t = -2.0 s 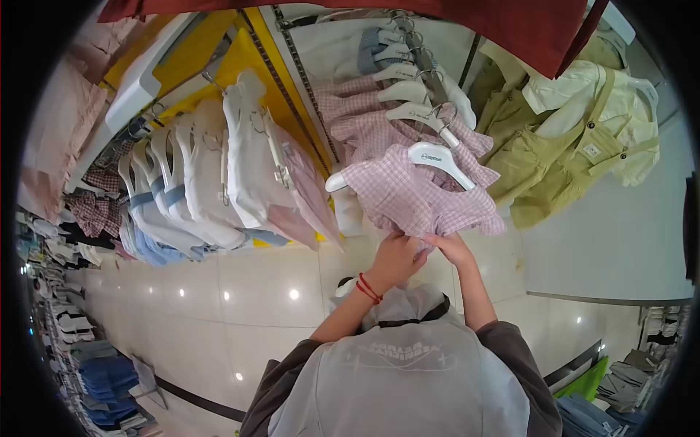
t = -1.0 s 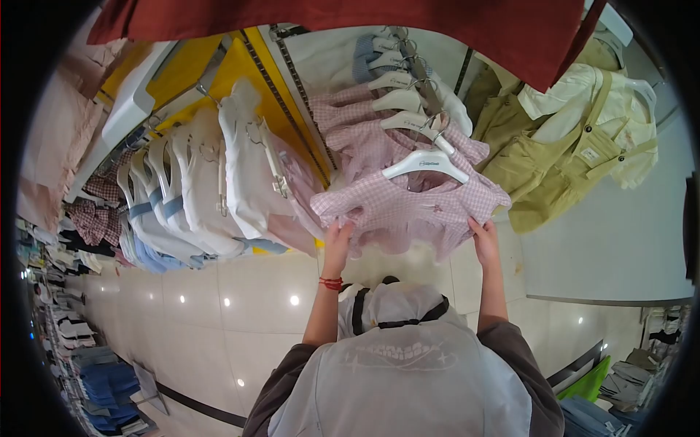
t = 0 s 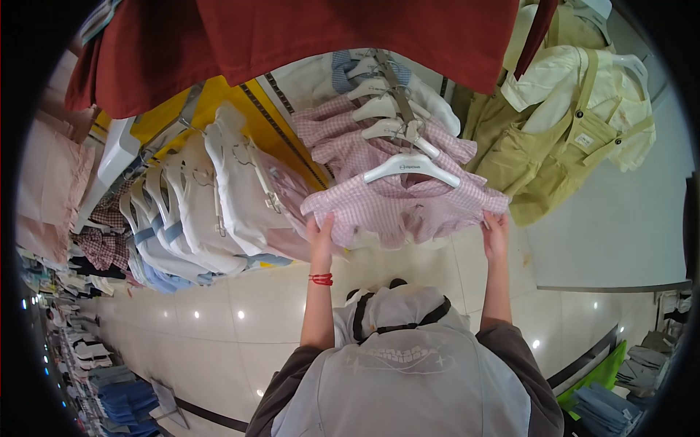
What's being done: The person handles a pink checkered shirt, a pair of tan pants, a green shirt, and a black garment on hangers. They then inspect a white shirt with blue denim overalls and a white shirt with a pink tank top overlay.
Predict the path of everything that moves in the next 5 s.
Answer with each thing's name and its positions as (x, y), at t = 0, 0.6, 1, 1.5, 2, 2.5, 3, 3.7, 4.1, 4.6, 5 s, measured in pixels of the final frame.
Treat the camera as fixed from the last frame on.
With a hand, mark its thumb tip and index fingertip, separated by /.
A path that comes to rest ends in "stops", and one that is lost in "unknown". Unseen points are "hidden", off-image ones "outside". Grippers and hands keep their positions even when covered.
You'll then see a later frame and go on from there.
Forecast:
pink checkered shirt on white hanger: (405, 205) (401, 197) (397, 206) (397, 227) (366, 247) (324, 236) (333, 237) (329, 269) (336, 265) stops
left hand: (328, 215)/(323, 209) (375, 176)/(368, 165) (370, 183)/(368, 171) (370, 199)/(382, 186) (387, 209)/(397, 178) (305, 258)/(298, 240) (301, 254)/(300, 245) (336, 282)/(338, 273) (333, 273)/(331, 269) (331, 263)/(332, 255) (333, 259)/(334, 252)
right hand: (489, 211)/(493, 202) (429, 193)/(432, 172) (420, 197)/(418, 180) (414, 251)/(397, 190) (365, 261)/(364, 222) (316, 203)/(336, 183) (333, 216)/(343, 183) (354, 264)/(340, 224) (362, 254)/(346, 217) (366, 241)/(359, 227) (358, 230)/(352, 222)

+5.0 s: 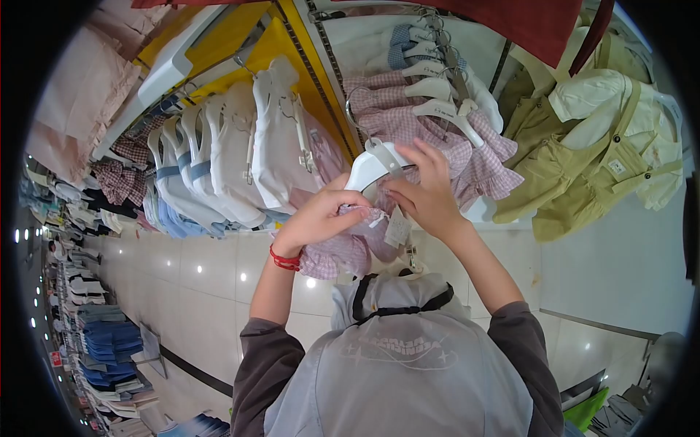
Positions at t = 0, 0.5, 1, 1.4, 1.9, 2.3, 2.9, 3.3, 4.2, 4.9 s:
pink checkered shirt on white hanger: (366, 219) (373, 219) (376, 220) (375, 218) (376, 228) (377, 230) (360, 226) (362, 222) (362, 224) (398, 255)
left hand: (367, 216)/(368, 210) (370, 213)/(374, 214) (375, 213)/(382, 215) (374, 202)/(380, 206) (374, 226)/(371, 234) (376, 238)/(369, 243) (327, 188)/(363, 202) (355, 234)/(362, 219) (354, 209)/(370, 206) (377, 274)/(376, 265)
right hand: (396, 194)/(392, 184) (392, 219)/(388, 210) (404, 207)/(400, 201) (402, 207)/(404, 210) (424, 218)/(419, 238) (432, 235)/(424, 238) (419, 200)/(413, 190) (398, 210)/(387, 193) (385, 213)/(387, 203) (410, 293)/(415, 296)

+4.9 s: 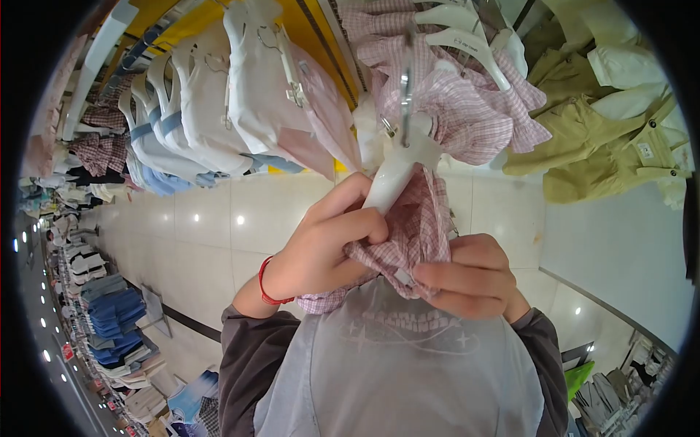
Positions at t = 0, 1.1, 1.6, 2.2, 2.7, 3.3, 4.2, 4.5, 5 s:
pink checkered shirt on white hanger: (410, 224) (405, 214) (403, 183) (405, 143) (391, 136) (386, 149) (348, 144) (338, 128) (333, 128)
left hand: (381, 246)/(380, 239) (377, 265)/(397, 217) (374, 203)/(394, 161) (389, 159)/(396, 148) (395, 155)/(393, 145) (372, 169)/(369, 156) (339, 120)/(325, 126) (316, 87)/(320, 97) (283, 62)/(314, 67)
right hand: (424, 277)/(432, 285) (471, 228)/(491, 208) (503, 174)/(506, 156) (436, 145)/(434, 138) (407, 153)/(403, 136) (395, 176)/(415, 152) (424, 96)/(414, 92) (411, 75)/(398, 75) (401, 70)/(400, 47)

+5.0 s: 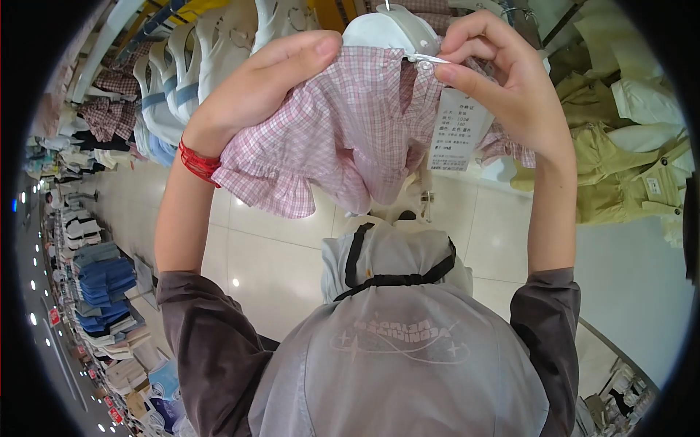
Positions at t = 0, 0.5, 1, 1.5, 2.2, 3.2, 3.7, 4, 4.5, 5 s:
pink checkered shirt on white hanger: (366, 120) (372, 148) (398, 163) (458, 161) (423, 151) (339, 213) (342, 211) (352, 211) (369, 201) (372, 195)
left hand: (326, 44)/(352, 55) (344, 161)/(320, 146) (450, 224)/(447, 191) (450, 214)/(462, 174) (454, 192)/(444, 136) (300, 194)/(372, 132) (317, 183)/(381, 138) (323, 186)/(375, 158) (369, 217)/(385, 184) (369, 198)/(361, 198)
right hand: (443, 74)/(445, 50) (446, 143)/(444, 104) (409, 184)/(418, 136) (484, 143)/(492, 128) (491, 141)/(477, 119) (408, 165)/(413, 125) (395, 187)/(402, 174) (376, 235)/(393, 214) (390, 209)/(404, 200) (437, 200)/(437, 178)

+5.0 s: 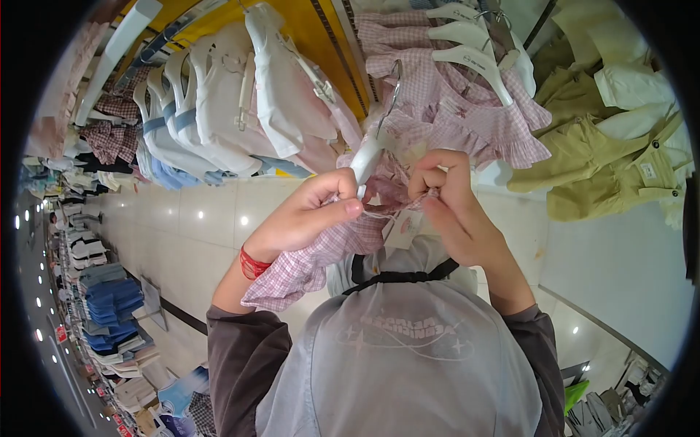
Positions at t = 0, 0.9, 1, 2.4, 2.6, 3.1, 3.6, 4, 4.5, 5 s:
pink checkered shirt on white hanger: (355, 208) (364, 218) (367, 213) (381, 218) stops
left hand: (354, 210)/(346, 210) (373, 249)/(383, 234) (379, 249)/(383, 234) (395, 250)/(394, 238) (392, 249)/(391, 236) (393, 250)/(394, 237) (400, 257)/(396, 242) (400, 250)/(389, 238) (398, 245)/(392, 234) (396, 244)/(390, 236)
right hand: (417, 208)/(415, 186) (392, 247)/(402, 238) (394, 247)/(404, 240) (416, 254)/(420, 247) (415, 251)/(424, 247) (411, 255)/(418, 245) (413, 251)/(422, 242) (414, 250)/(421, 240) (416, 247)/(428, 249) (413, 243)/(425, 241)

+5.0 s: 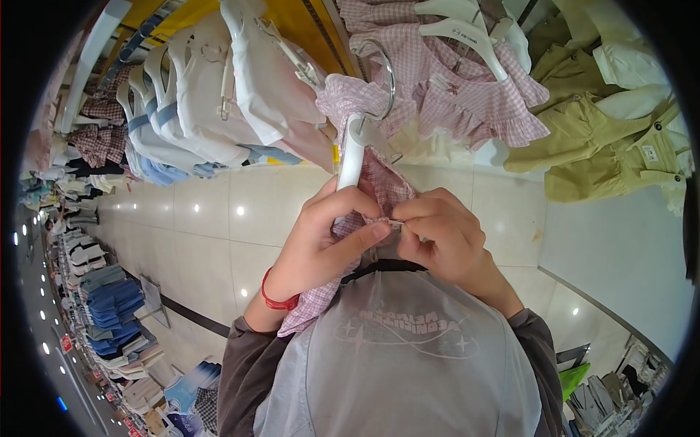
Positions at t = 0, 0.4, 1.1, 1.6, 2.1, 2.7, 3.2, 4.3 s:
pink checkered shirt on white hanger: (363, 199) (357, 201) (359, 197) (361, 197) (361, 201) (359, 203) (347, 209) (319, 217)
left hand: (383, 230)/(376, 221) (378, 231)/(370, 222) (375, 231)/(351, 232) (373, 229)/(348, 231) (373, 233)/(347, 235) (372, 232)/(345, 237) (361, 237)/(334, 239) (326, 238)/(316, 235)
right hand: (403, 228)/(415, 226) (398, 227)/(408, 227) (392, 217)/(405, 215) (392, 218)/(404, 215) (389, 218)/(402, 213) (388, 227)/(399, 222) (385, 220)/(404, 209) (377, 220)/(362, 198)

